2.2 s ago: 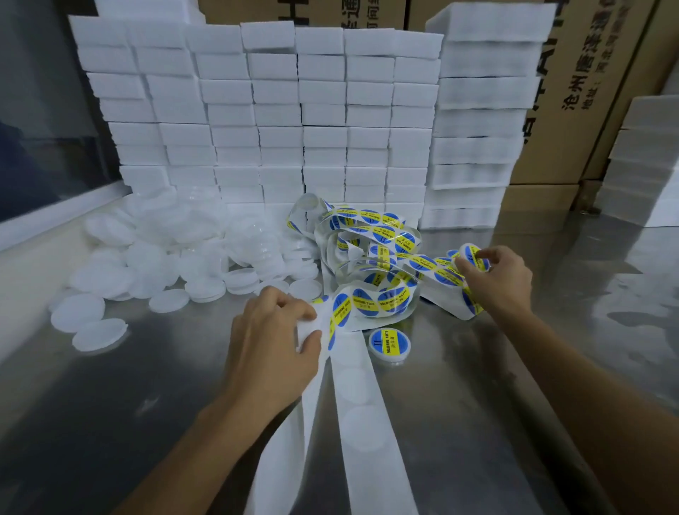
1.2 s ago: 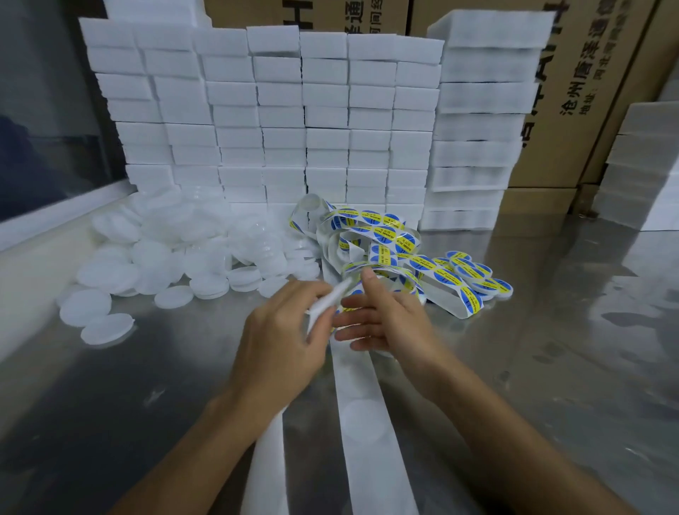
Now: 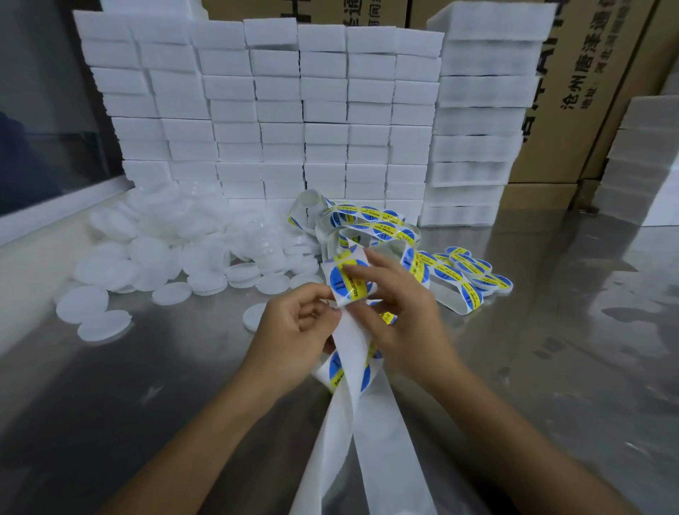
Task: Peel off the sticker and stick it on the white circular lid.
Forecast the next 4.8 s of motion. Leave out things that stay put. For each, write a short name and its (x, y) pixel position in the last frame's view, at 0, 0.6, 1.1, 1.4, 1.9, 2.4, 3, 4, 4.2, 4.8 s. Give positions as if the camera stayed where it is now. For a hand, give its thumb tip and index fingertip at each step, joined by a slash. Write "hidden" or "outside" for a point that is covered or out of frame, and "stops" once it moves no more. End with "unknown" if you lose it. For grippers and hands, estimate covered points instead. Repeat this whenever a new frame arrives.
strip of blue and yellow stickers: (348, 310) (345, 317) (340, 324) (332, 325) (343, 333) stops
white circular lid: (258, 316) (258, 316) (258, 316) (260, 316) (263, 316) (258, 309) (330, 274) (334, 273) (334, 273) (340, 277)
round blue and yellow sticker: (347, 282) (339, 282) (352, 280) (364, 274) (395, 255) (394, 265) (384, 244) (382, 250) (374, 252) (342, 278)
left hand: (334, 309)/(346, 300) (334, 312)/(333, 314) (330, 326)/(344, 310) (311, 317)/(329, 300) (259, 309)/(264, 300) (271, 312)/(252, 298) (333, 293)/(314, 267) (313, 287)/(316, 274) (313, 288)/(314, 274) (320, 288)/(319, 277)
right hand: (352, 300)/(344, 265) (349, 298)/(349, 293) (364, 290)/(366, 288) (383, 278)/(384, 280) (411, 266)/(414, 258) (410, 265)/(412, 253) (365, 275)/(395, 247) (391, 257)/(394, 255) (395, 257)/(396, 250) (364, 276)/(385, 272)

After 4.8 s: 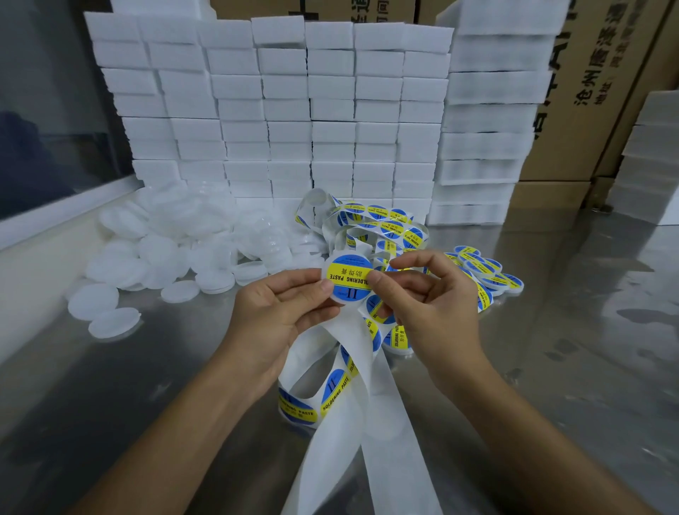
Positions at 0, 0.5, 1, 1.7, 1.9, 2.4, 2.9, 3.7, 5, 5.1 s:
strip of blue and yellow stickers: (352, 334) (352, 334) (352, 334) (352, 334) (352, 334) (352, 334) (352, 334) (352, 334) (332, 309) (332, 309)
white circular lid: (347, 276) (350, 280) (352, 278) (364, 293) (370, 298) (345, 295) (360, 299) (355, 291) hidden hidden
round blue and yellow sticker: (349, 277) (351, 280) (353, 278) (365, 293) (372, 298) (346, 295) (361, 299) (356, 291) hidden hidden
left hand: (328, 287)/(326, 276) (335, 290)/(327, 276) (339, 297)/(336, 281) (356, 311)/(360, 270) (354, 319)/(366, 280) (330, 288)/(338, 275) (357, 307)/(353, 303) (339, 280)/(344, 281) (328, 310)/(324, 289) (324, 301)/(320, 286)
right hand: (372, 275)/(393, 271) (370, 282)/(392, 281) (368, 278)/(384, 277) (373, 267)/(382, 292) (353, 281)/(390, 299) (345, 298)/(355, 282) (352, 293)/(360, 286) (336, 313)/(349, 270) (457, 245)/(454, 245) (435, 239)/(432, 244)

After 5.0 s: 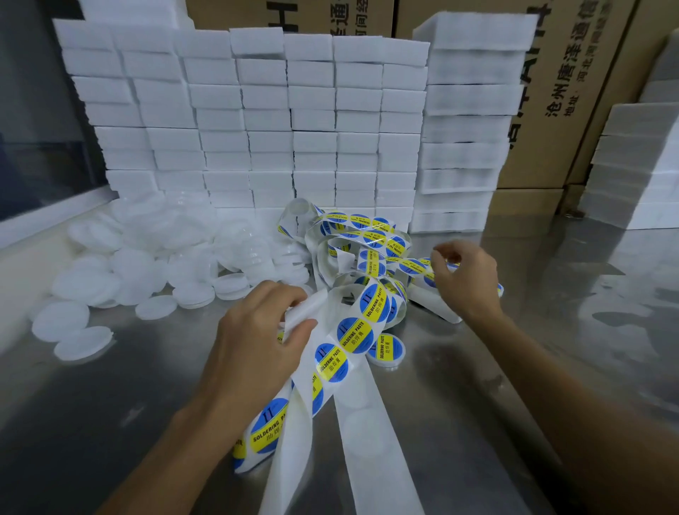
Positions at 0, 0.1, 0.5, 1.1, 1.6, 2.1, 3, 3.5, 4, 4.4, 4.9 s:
strip of blue and yellow stickers: (313, 324) (313, 325) (327, 350) (355, 313) (340, 333) (323, 328) (318, 334) (330, 336) (284, 355) stops
white circular lid: (84, 343) (84, 343) (84, 343) (84, 343) (84, 343) (84, 343) (84, 343) (84, 343) (84, 343) (98, 337) (204, 325)
round blue and yellow sticker: hidden hidden hidden (364, 265) (344, 297) (322, 290) (322, 296) (353, 305) (378, 269) (380, 269) (384, 261)
left hand: (310, 324)/(305, 303) (306, 314)/(301, 300) (325, 312)/(334, 311) (339, 353)/(319, 320) (323, 334)/(335, 318) (313, 306)/(325, 316) (322, 316)/(334, 317) (318, 330)/(329, 333) (171, 265)/(165, 286) (169, 341)/(137, 345) (192, 330)/(203, 341)
right hand: (438, 253)/(435, 253) (416, 248)/(413, 253) (343, 273)/(318, 301) (359, 311)/(362, 231) (345, 330)/(338, 250) (336, 309)/(334, 306) (333, 311)/(339, 312) (369, 300)/(369, 313) (397, 274)/(388, 283) (387, 283)/(394, 272) (386, 277)/(388, 274)

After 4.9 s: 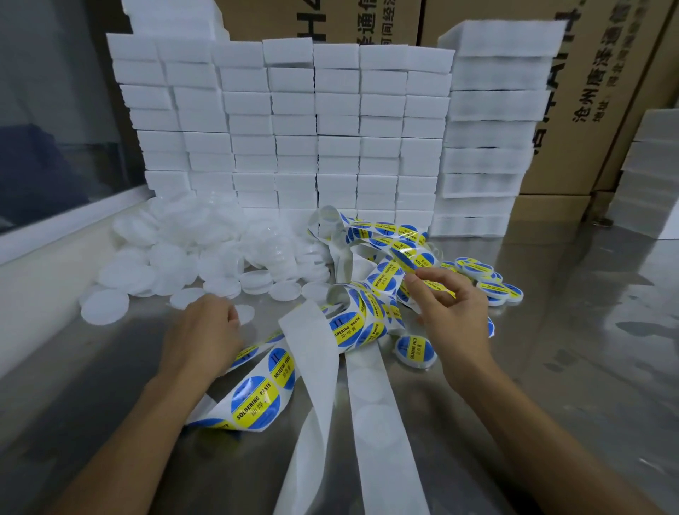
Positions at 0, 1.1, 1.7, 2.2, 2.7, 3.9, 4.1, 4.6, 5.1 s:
white circular lid: (233, 315) (346, 291) (347, 295) (348, 295) (365, 291) (367, 297) (375, 298) (377, 313) (361, 294)
round blue and yellow sticker: (404, 261) (396, 252) (353, 288) (349, 293) (366, 289) (367, 297) (376, 298) (378, 313) (361, 294)
left hand: (222, 320)/(231, 331) (328, 299)/(322, 285) (331, 306)/(326, 294) (332, 305)/(326, 294) (353, 299)/(351, 286) (352, 308)/(369, 282) (356, 312)/(371, 281) (352, 316)/(371, 290) (341, 295)/(344, 283)
right hand: (406, 277)/(408, 273) (392, 275)/(398, 265) (369, 295)/(369, 288) (363, 299)/(364, 292) (373, 292)/(373, 300) (378, 280)/(378, 291) (351, 294)/(387, 297) (358, 293)/(405, 315) (366, 291)/(363, 283)

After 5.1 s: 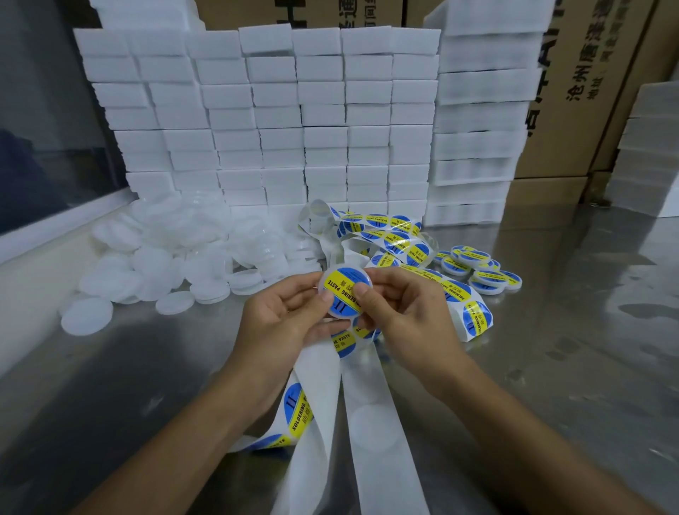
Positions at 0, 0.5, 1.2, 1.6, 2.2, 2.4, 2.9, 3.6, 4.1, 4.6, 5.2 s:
strip of blue and yellow stickers: (320, 356) (320, 356) (320, 356) (320, 356) (320, 356) (304, 331) (307, 309) (328, 317) (324, 322) (332, 315) (328, 324)
white circular lid: (345, 291) (340, 291) (347, 296) (349, 299) (480, 257) (481, 266) stops
round blue and yellow sticker: (346, 291) (341, 291) (348, 296) (351, 299) (480, 256) (480, 265) stops
round blue and yellow sticker: hidden hidden hidden hidden hidden hidden (312, 270) (350, 283) (345, 288) (355, 274) (378, 249)
left hand: (328, 293)/(332, 279) (321, 294)/(326, 281) (329, 298)/(329, 284) (329, 297)/(333, 285) (307, 297)/(282, 288) (309, 305)/(284, 292) (316, 314)/(323, 274) (335, 332)/(332, 275) (329, 300)/(340, 294) (327, 309)/(329, 299) (223, 307)/(204, 286)
right hand: (354, 287)/(351, 278) (345, 290)/(347, 280) (350, 292)/(355, 272) (330, 325)/(348, 269) (464, 258)/(481, 259) (471, 271)/(485, 274) (406, 248)/(405, 252) (340, 318)/(351, 248) (342, 307)/(345, 291) (370, 273)/(371, 279) (392, 264)/(396, 249)

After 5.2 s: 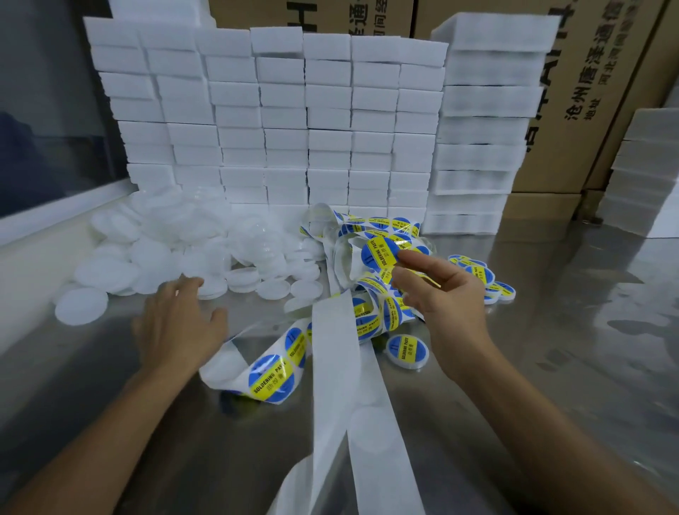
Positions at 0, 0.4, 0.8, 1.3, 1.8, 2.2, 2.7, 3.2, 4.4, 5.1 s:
white circular lid: (173, 296) (173, 296) (182, 307) (212, 263) (335, 286) (342, 280) (334, 280) (336, 283) (354, 294) (350, 288)
round blue and yellow sticker: (380, 254) (379, 262) (380, 266) (382, 244) (380, 219) (380, 222) (357, 260) (339, 280) (355, 295) (350, 289)
left hand: (221, 304)/(202, 281) (197, 314)/(171, 294) (199, 316)/(178, 314) (232, 267)/(202, 247) (348, 312)/(332, 266) (321, 294)/(322, 280) (313, 293)/(316, 281) (320, 293)/(323, 281) (346, 314)/(348, 276) (332, 302)/(339, 276)
right hand: (393, 270)/(398, 255) (392, 269)/(400, 251) (390, 267)/(397, 259) (388, 267)/(395, 242) (348, 289)/(383, 228) (356, 284)/(385, 234) (375, 269)/(376, 261) (358, 285)/(359, 274) (364, 276)/(356, 275) (338, 305)/(346, 262)

